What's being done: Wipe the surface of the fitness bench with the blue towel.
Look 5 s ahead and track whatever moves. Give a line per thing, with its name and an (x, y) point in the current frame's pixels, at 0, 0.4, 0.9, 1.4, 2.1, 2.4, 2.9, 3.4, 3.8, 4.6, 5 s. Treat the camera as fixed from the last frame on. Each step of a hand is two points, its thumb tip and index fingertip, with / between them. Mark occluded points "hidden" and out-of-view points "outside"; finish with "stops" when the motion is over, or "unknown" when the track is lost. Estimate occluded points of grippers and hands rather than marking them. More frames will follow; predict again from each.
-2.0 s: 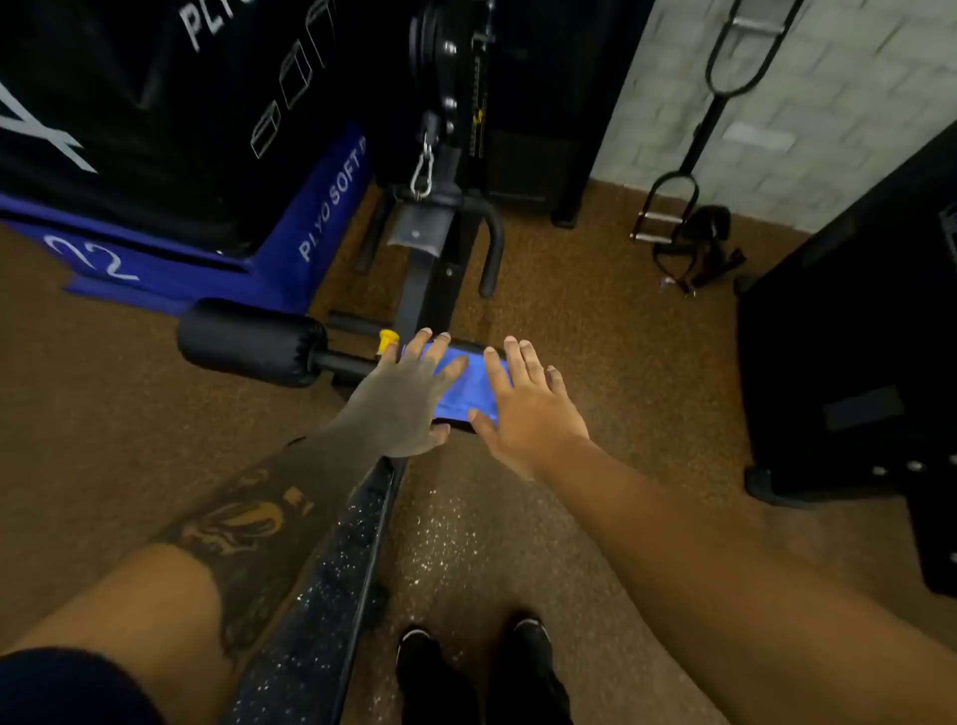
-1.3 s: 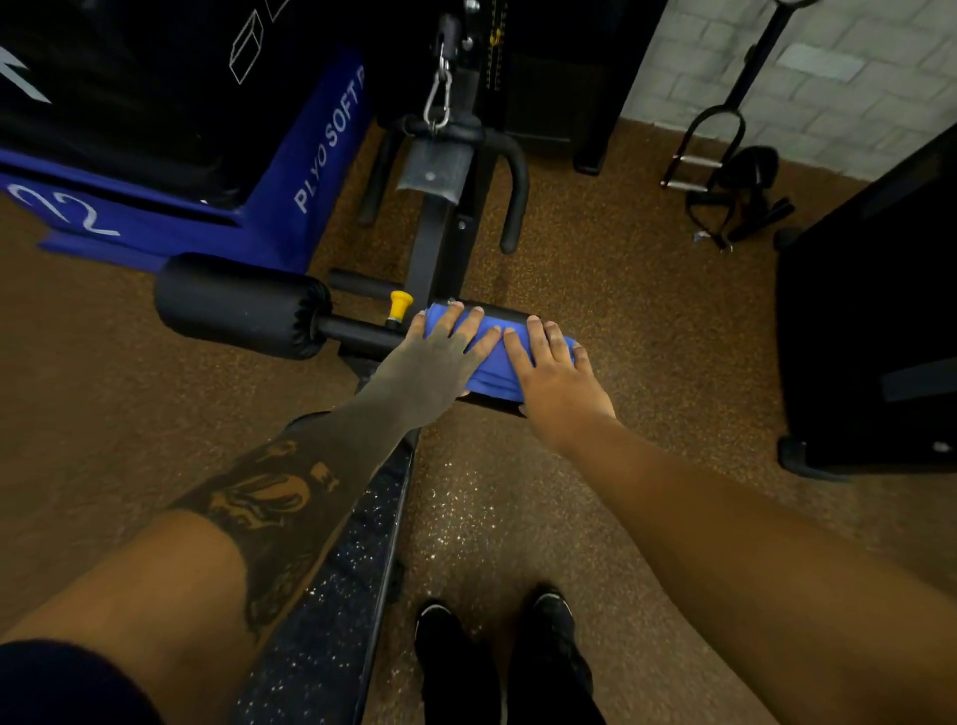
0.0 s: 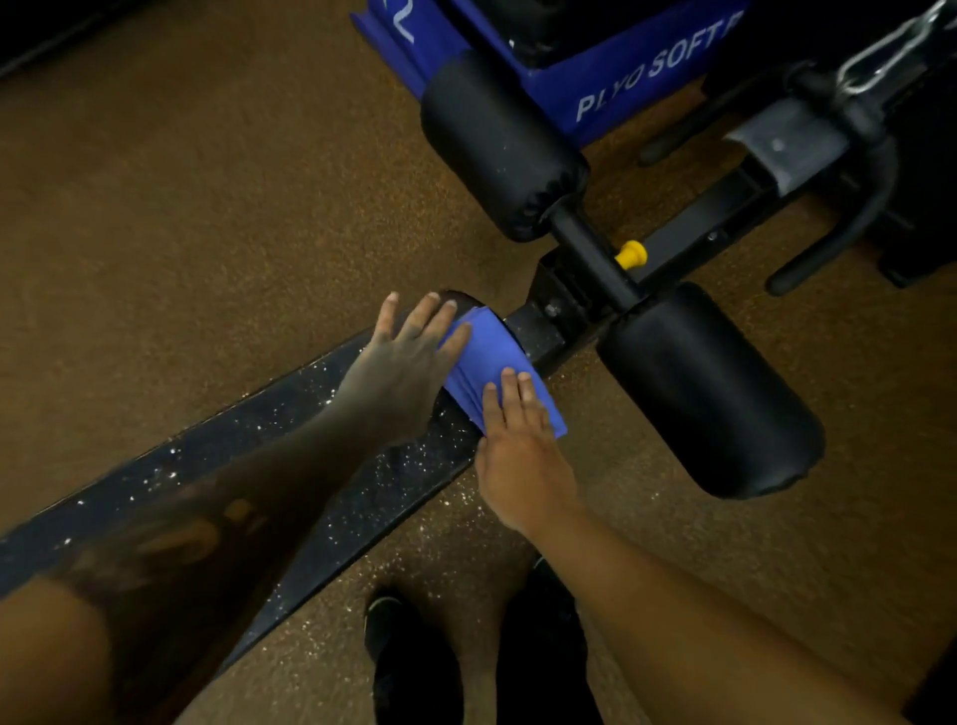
blue towel: (501, 375) (472, 364) (453, 365) (439, 343) (406, 363) (386, 371) (371, 388) (431, 381) (433, 431) (404, 439) (385, 458)
left hand: (435, 389)/(462, 313) (460, 463)/(397, 377) (453, 476)/(381, 407) (447, 478)/(365, 405) (446, 488)/(347, 411) (434, 498)/(344, 419) (424, 507)/(340, 420) (424, 510)/(349, 419) (417, 526)/(346, 422) (398, 530)/(329, 431) (383, 548)/(314, 441)
right hand: (482, 439)/(493, 380) (456, 410)/(456, 350) (440, 393)/(425, 335) (410, 366)/(410, 310) (399, 382)/(375, 333) (382, 387)/(360, 339) (379, 419)/(360, 367) (417, 413)/(429, 358) (429, 477)/(433, 418) (402, 470)/(397, 412) (382, 486)/(383, 425)

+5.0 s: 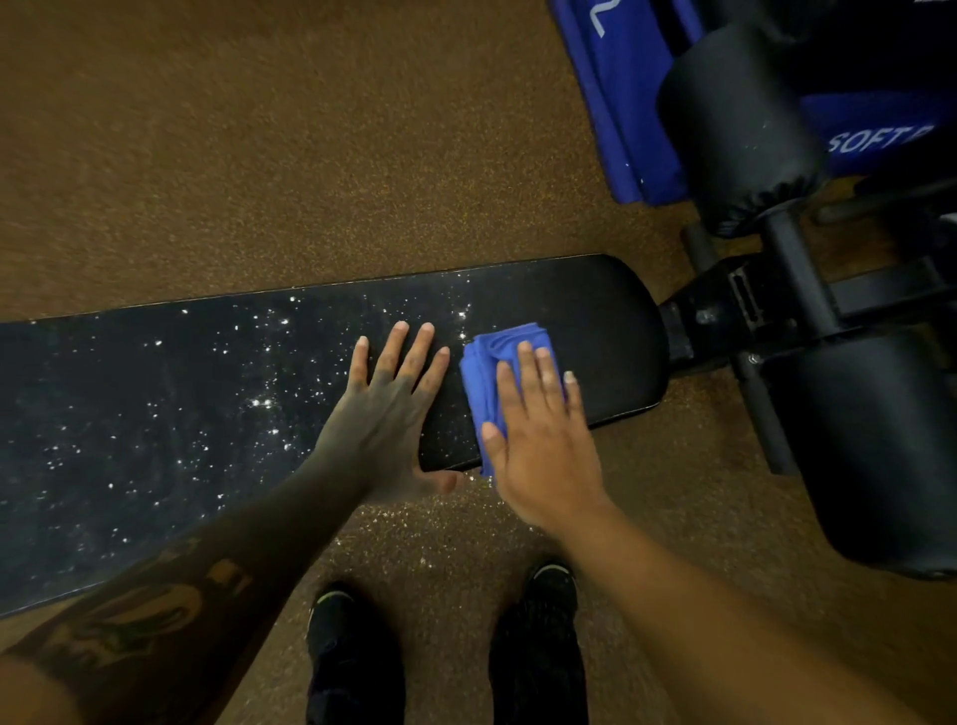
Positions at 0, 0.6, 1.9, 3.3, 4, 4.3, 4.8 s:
blue towel: (508, 389) (509, 380) (453, 325) (448, 357) (480, 387) (464, 396) (404, 384)
left hand: (472, 479)/(438, 346) (465, 474)/(425, 339) (454, 475)/(390, 333) (403, 495)/(360, 343) (394, 498)/(356, 346) (384, 499)/(345, 349) (374, 504)/(332, 353)
right hand: (491, 417)/(511, 358) (485, 388)/(512, 325) (424, 330)/(439, 268) (438, 367)/(445, 307) (461, 396)/(498, 345) (447, 410)/(482, 356) (387, 393)/(406, 327)

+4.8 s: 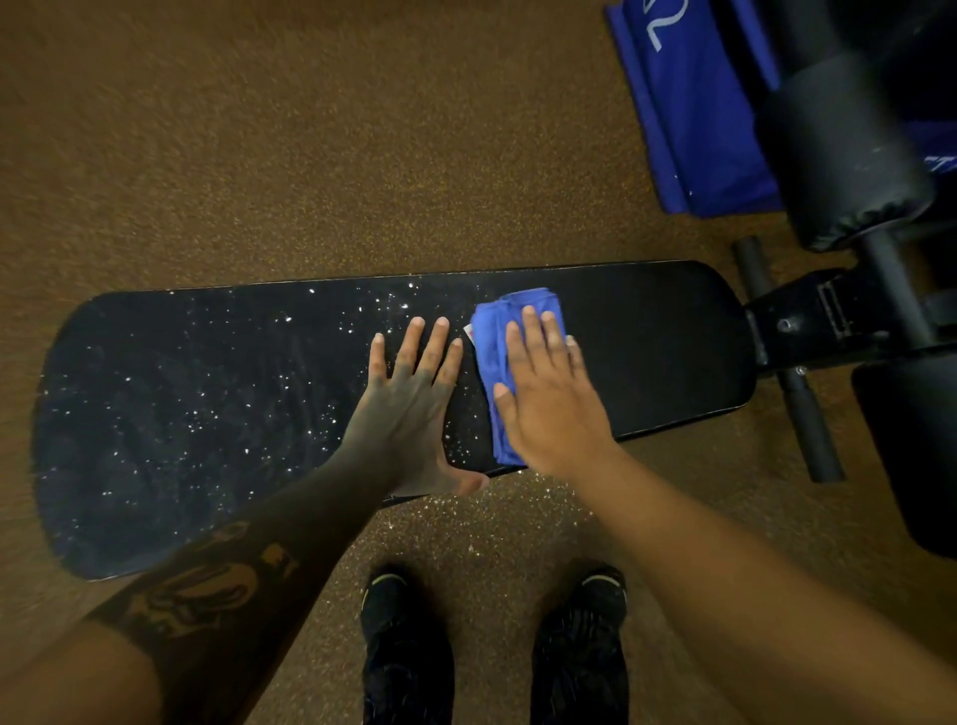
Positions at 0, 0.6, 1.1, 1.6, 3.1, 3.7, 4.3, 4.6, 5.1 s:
blue towel: (517, 371) (500, 318) (466, 323) (470, 318) (512, 421) (465, 419) (416, 422) (418, 397) (415, 355)
left hand: (495, 481)/(450, 338) (496, 478)/(440, 332) (487, 474)/(425, 332) (461, 484)/(395, 344) (423, 508)/(409, 358) (412, 509)/(390, 361) (381, 505)/(341, 369) (381, 503)/(329, 367) (378, 504)/(317, 365)
right hand: (502, 379)/(520, 318) (495, 320)/(509, 267) (455, 330)/(462, 269) (445, 334)/(459, 278) (478, 436)/(530, 395) (428, 432)/(475, 380) (380, 445)/(395, 379) (376, 412)/(398, 350) (386, 359)/(399, 300)

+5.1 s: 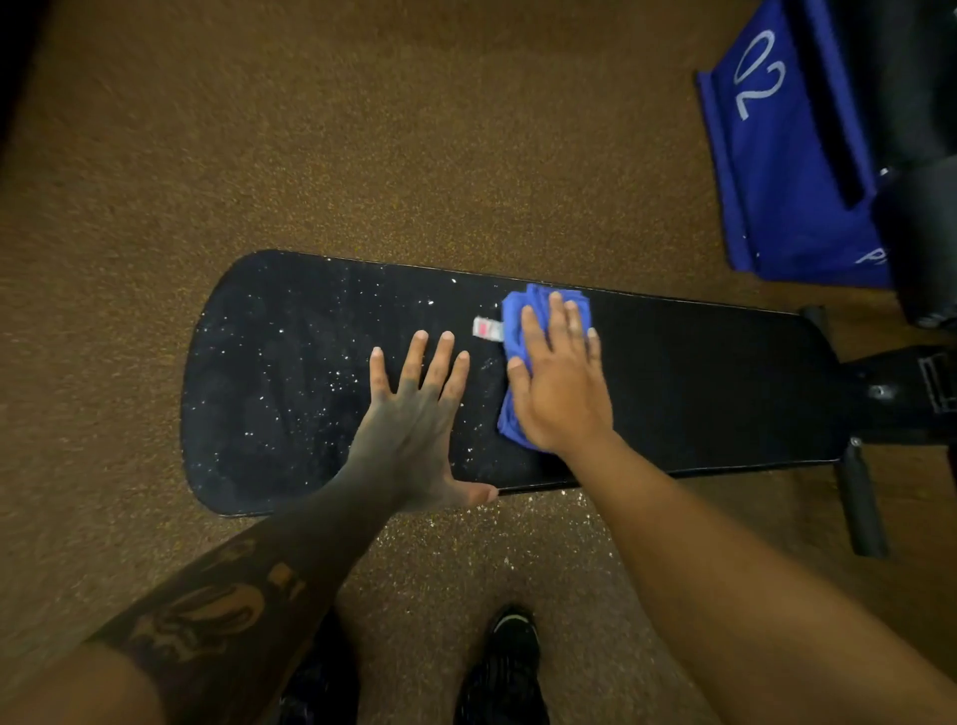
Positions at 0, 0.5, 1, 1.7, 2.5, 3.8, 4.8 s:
blue towel: (543, 357) (552, 319) (527, 315) (497, 321) (522, 382) (473, 425) (425, 379)
left hand: (502, 491)/(458, 349) (500, 494)/(456, 349) (502, 492)/(455, 346) (463, 495)/(411, 349) (450, 507)/(420, 354) (418, 511)/(403, 356) (392, 507)/(361, 349)
right hand: (516, 356)/(535, 303) (516, 314)/(542, 269) (511, 303)/(530, 261) (473, 324)/(486, 277) (504, 388)/(530, 344) (430, 444)/(466, 379) (405, 375)/(413, 319)

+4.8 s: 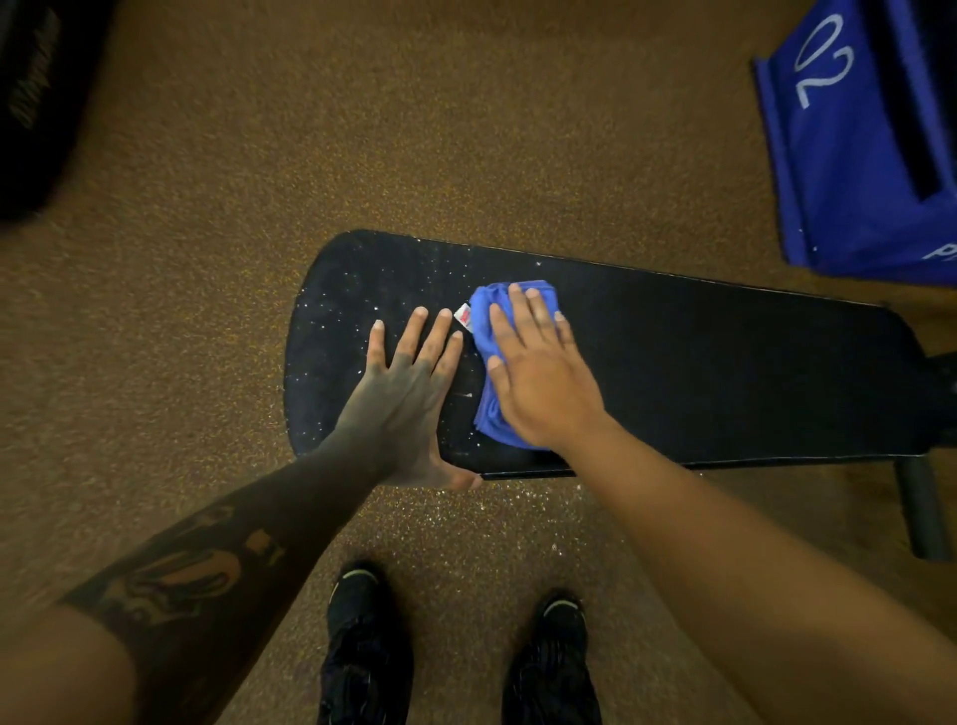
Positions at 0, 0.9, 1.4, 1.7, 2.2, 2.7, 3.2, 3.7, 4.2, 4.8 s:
blue towel: (513, 359) (512, 310) (479, 307) (465, 302) (461, 292) (431, 268) (415, 264) (393, 271) (355, 281) (339, 285)
left hand: (486, 480)/(453, 328) (472, 406)/(427, 306) (435, 370)/(395, 297) (430, 369)/(395, 298) (389, 341)/(333, 284) (378, 339)/(322, 283) (370, 332)/(290, 285) (312, 312)/(305, 294) (299, 320)/(304, 299) (293, 326)/(310, 304)
right hand: (495, 354)/(502, 300) (497, 300)/(505, 250) (459, 302)/(464, 252) (449, 306)/(446, 252) (442, 298)/(448, 242) (407, 274)/(416, 226) (404, 262)/(413, 217) (380, 277)/(377, 224) (343, 294)/(328, 248) (333, 292)/(315, 255)

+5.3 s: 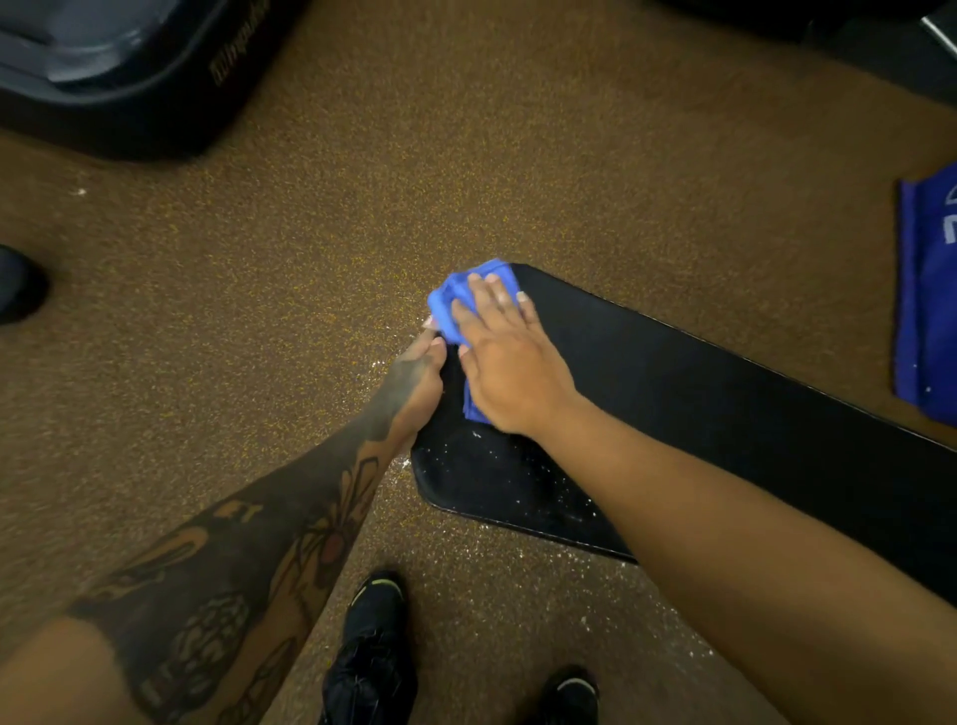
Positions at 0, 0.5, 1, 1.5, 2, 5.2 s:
blue towel: (480, 329) (497, 324) (444, 396) (462, 377) (432, 444) hidden
left hand: (444, 344)/(457, 323) (401, 330)/(455, 335) (382, 313)/(451, 342) (390, 312)/(454, 342) (432, 310)/(455, 330) unknown
right hand: (466, 343)/(459, 297) (488, 331)/(485, 287) (445, 428)/(425, 389) (459, 401)/(443, 357) (446, 464)/(416, 431) unknown

